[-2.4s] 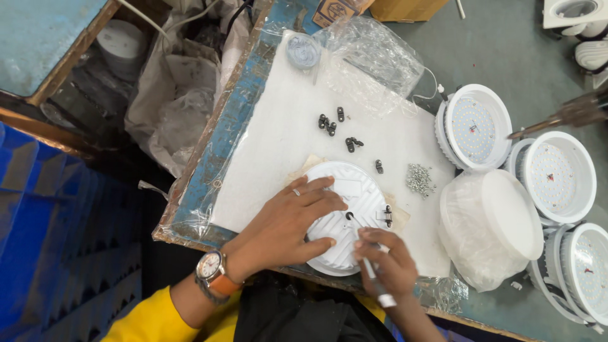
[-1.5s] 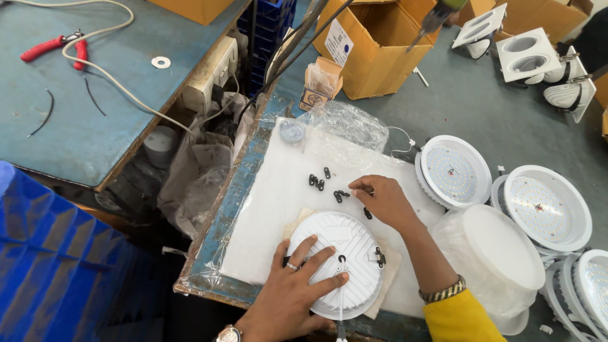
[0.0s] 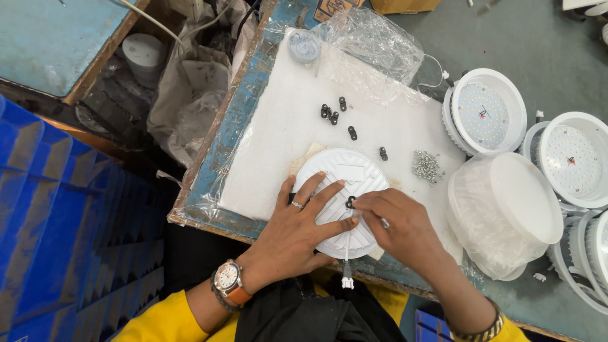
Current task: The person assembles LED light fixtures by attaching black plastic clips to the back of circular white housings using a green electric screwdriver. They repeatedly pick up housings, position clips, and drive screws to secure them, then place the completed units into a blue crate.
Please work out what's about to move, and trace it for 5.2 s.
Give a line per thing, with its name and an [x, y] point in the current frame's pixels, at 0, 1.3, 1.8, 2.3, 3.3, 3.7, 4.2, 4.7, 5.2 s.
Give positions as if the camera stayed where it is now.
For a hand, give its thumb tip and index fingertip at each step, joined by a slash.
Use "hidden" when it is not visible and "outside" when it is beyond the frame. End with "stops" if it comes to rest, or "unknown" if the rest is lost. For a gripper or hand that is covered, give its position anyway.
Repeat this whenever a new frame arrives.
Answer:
green electric screwdriver: [579, 73] [579, 73] [579, 73] outside [518, 198] [516, 197] [512, 198] [511, 199] [499, 215]
left hand: [330, 268]/[354, 228] [348, 216]/[350, 209] [342, 215]/[341, 214] [344, 216]/[343, 212] [342, 219]/[343, 216] [342, 219]/[343, 215] [342, 219]/[343, 216] [355, 234]/[339, 217] [354, 237]/[342, 215]

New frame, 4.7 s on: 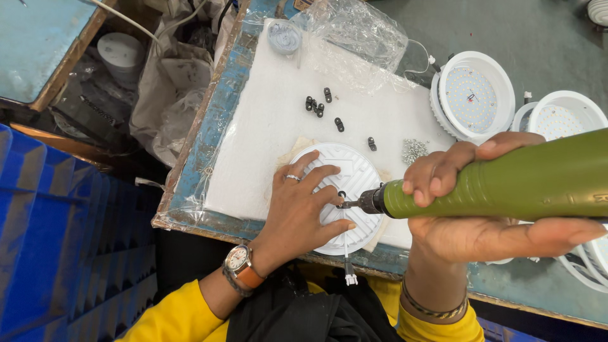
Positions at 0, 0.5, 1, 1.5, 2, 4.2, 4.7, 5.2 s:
round white LED housing: [599, 251] [599, 251] [599, 251] [599, 251] [599, 251] [599, 251] [599, 251] outside
green electric screwdriver: [503, 181] [491, 196] [492, 216] [509, 180] [509, 182] hidden hidden hidden
left hand: [349, 226]/[332, 210] [348, 229]/[335, 207] [348, 233]/[339, 202] [347, 229]/[340, 187] [346, 230]/[338, 188] unknown
right hand: [602, 255]/[477, 177] [589, 268]/[458, 181] [576, 287]/[442, 190] [596, 250]/[465, 171] [586, 244]/[462, 177] [584, 210]/[591, 215] unknown

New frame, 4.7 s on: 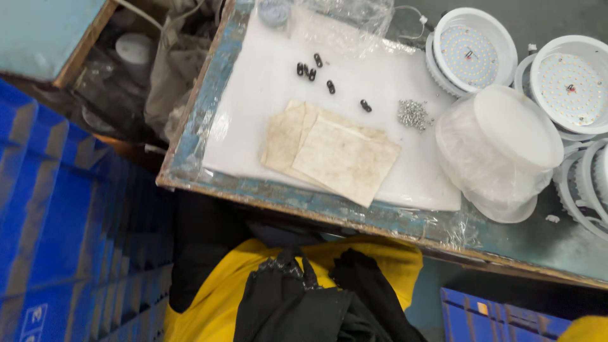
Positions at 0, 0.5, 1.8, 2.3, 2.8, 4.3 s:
round white LED housing: [602, 176] outside [323, 117] [326, 118] [325, 115] [360, 121]
white round diffuser disc: [518, 126] [518, 126] [518, 126] [518, 126] [518, 126] [365, 154]
beige folded cloth: [332, 152] [332, 152] [332, 152] [369, 168] [310, 131] [310, 131]

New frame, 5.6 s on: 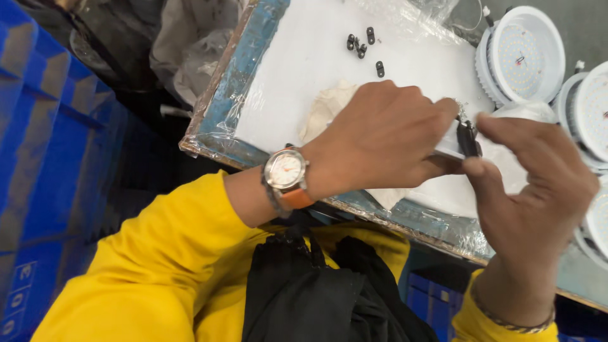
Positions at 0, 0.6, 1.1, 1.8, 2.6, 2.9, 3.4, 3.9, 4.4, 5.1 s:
round white LED housing: [442, 152] [428, 177] [399, 175] [386, 181] [400, 174] [405, 172] [415, 175] [414, 167] [421, 164] [426, 171]
left hand: [465, 172]/[418, 128] [422, 211]/[453, 108] [404, 207]/[449, 135] [388, 221]/[427, 163] [395, 213]/[453, 151] [408, 210]/[460, 140] [423, 202]/[479, 126] [426, 196]/[477, 119] [430, 194]/[479, 118] [437, 199]/[491, 116]
right hand: [471, 163]/[496, 130] [457, 115]/[429, 136] [403, 208]/[409, 191] [453, 110]/[453, 110] [441, 107]/[439, 106] [465, 175]/[465, 168] [442, 187]/[438, 178] outside unknown

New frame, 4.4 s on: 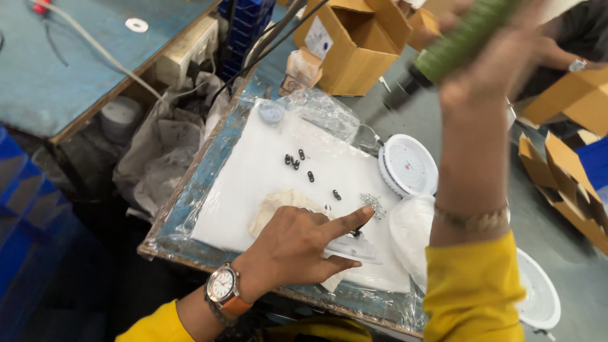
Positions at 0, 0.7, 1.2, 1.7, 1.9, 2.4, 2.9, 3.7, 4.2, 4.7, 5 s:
round white LED housing: [342, 245] [345, 250] [348, 243] [342, 241] [319, 243] [330, 225] [304, 251] [305, 259] [320, 245] [321, 246] [325, 249]
green electric screwdriver: [461, 43] [475, 249] [468, 251] [498, 196] [515, 129] hidden hidden [469, 60] stops
left hand: [353, 269]/[371, 209] [358, 272]/[377, 207] [367, 269]/[380, 205] [359, 265]/[366, 211] [322, 260]/[315, 209] [322, 250]/[307, 196] [300, 284]/[300, 238] [293, 255]/[320, 230] [319, 271]/[340, 208] [323, 274]/[341, 207] [328, 270]/[346, 204]
right hand: outside/[492, 8] [546, 261]/[559, 265] [538, 286]/[561, 295] [582, 216]/[542, 181] [461, 207]/[474, 178] [334, 261]/[364, 221] [325, 287]/[328, 245] [391, 189]/[390, 185] [391, 199]/[393, 200] [384, 182]/[380, 177] [354, 256]/[346, 250]

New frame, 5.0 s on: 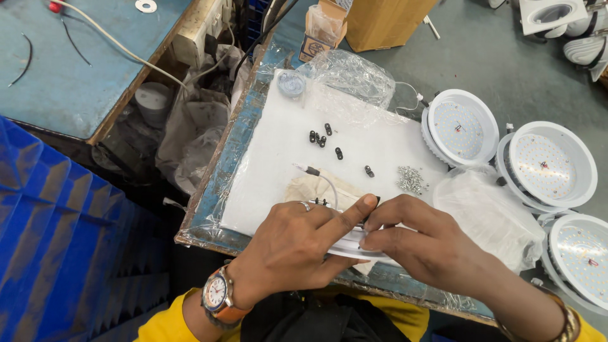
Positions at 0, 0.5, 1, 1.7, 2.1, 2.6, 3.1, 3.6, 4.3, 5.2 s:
round white LED housing: [350, 241] [349, 237] [350, 236] [363, 231] [364, 229] [361, 234] [366, 237] [368, 234] [323, 256] [324, 201]
green electric screwdriver: [537, 1] [537, 1] [537, 1] [537, 1] outside [552, 230] [527, 239] [523, 242] [525, 157] hidden
left hand: [356, 261]/[371, 193] [363, 261]/[380, 189] [361, 259]/[380, 188] [377, 255]/[395, 194] [374, 252]/[393, 191] [375, 259]/[395, 198] [376, 261]/[402, 199] [388, 257]/[406, 196] [315, 271]/[338, 241] [294, 242]/[300, 193]
right hand: [384, 246]/[373, 242] [381, 241]/[371, 232] [393, 243]/[374, 234] outside outside outside outside [586, 280]/outside [591, 145]/[552, 136] [348, 251]/[351, 247]

